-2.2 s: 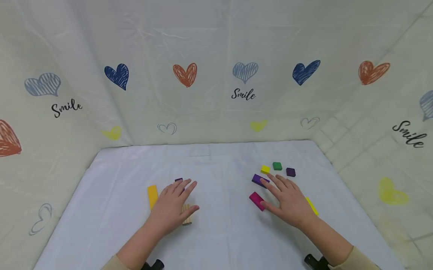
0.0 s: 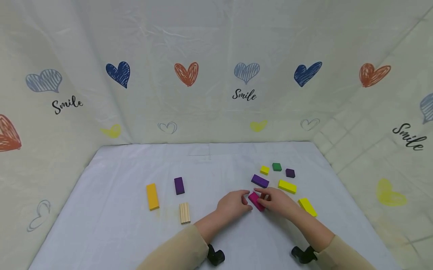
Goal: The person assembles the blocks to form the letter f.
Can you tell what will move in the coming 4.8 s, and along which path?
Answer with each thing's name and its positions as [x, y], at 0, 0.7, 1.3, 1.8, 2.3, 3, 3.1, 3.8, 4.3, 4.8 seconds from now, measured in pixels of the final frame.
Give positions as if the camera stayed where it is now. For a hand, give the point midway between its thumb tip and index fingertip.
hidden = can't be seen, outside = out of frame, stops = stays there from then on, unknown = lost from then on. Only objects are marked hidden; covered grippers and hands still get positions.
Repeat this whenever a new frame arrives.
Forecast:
magenta rectangular block: [256, 201] [255, 202] [254, 202] [246, 201] [227, 209] [221, 210] stops
left hand: [256, 201] [259, 204] [258, 206] [250, 202] [232, 211] [225, 212] [226, 211] [228, 212] [225, 209] [213, 202]
right hand: [262, 198] [260, 199] [259, 201] [253, 198] [234, 205] [229, 209] stops

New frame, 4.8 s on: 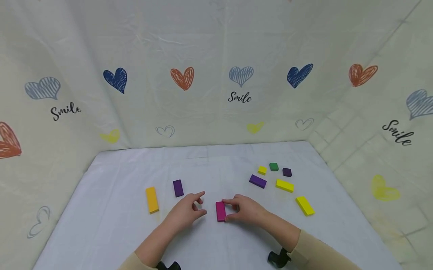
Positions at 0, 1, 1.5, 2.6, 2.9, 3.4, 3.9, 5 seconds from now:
natural wood striped block: [183, 213] [183, 213] [185, 214] [191, 205] [199, 199] [209, 191] [215, 192] [218, 193]
left hand: [211, 203] [188, 211] [191, 214] [196, 201] [203, 195] [214, 187] [219, 188] [223, 191]

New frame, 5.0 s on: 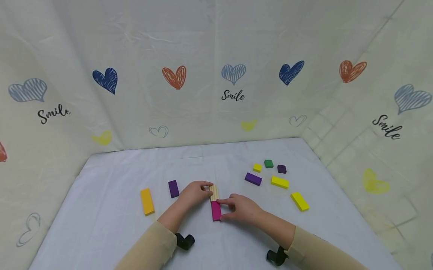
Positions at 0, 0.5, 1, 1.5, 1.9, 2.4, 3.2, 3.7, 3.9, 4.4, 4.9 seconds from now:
left hand: [219, 191] [219, 191] [219, 190] [218, 190] [218, 190] [218, 189] [195, 183] [163, 187] [155, 190] [151, 197] [152, 198]
right hand: [224, 212] [224, 212] [224, 212] [224, 207] [222, 202] stops

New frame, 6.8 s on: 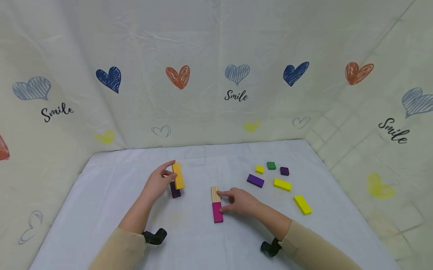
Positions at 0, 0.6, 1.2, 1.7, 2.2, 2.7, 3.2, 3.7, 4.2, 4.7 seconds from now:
long orange block: [178, 175] [207, 173] [213, 174] [214, 175] [214, 176] [214, 177] [214, 179] stops
left hand: [181, 168] [210, 165] [216, 167] [217, 169] [218, 170] [218, 172] stops

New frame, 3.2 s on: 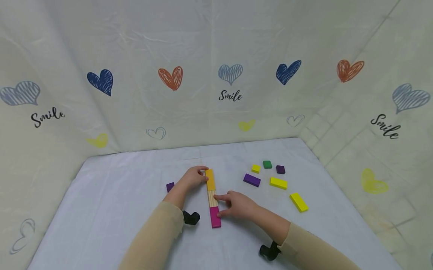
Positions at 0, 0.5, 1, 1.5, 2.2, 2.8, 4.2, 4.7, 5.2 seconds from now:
left hand: [214, 174] [214, 175] [214, 176] [215, 176] [215, 177] [211, 173] [179, 188] [179, 191] [181, 195]

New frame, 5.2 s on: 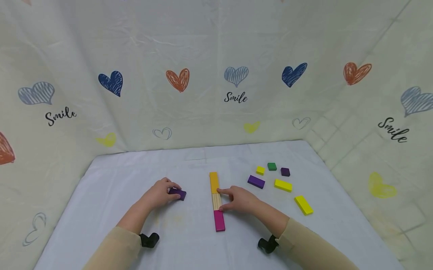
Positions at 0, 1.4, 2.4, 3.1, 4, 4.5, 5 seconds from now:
dark purple rectangular block: [177, 194] [191, 183] [201, 177] stops
left hand: [185, 194] [199, 183] [209, 177] stops
right hand: [224, 201] [224, 201] [224, 201] [223, 201] [224, 201] [226, 198] [241, 188]

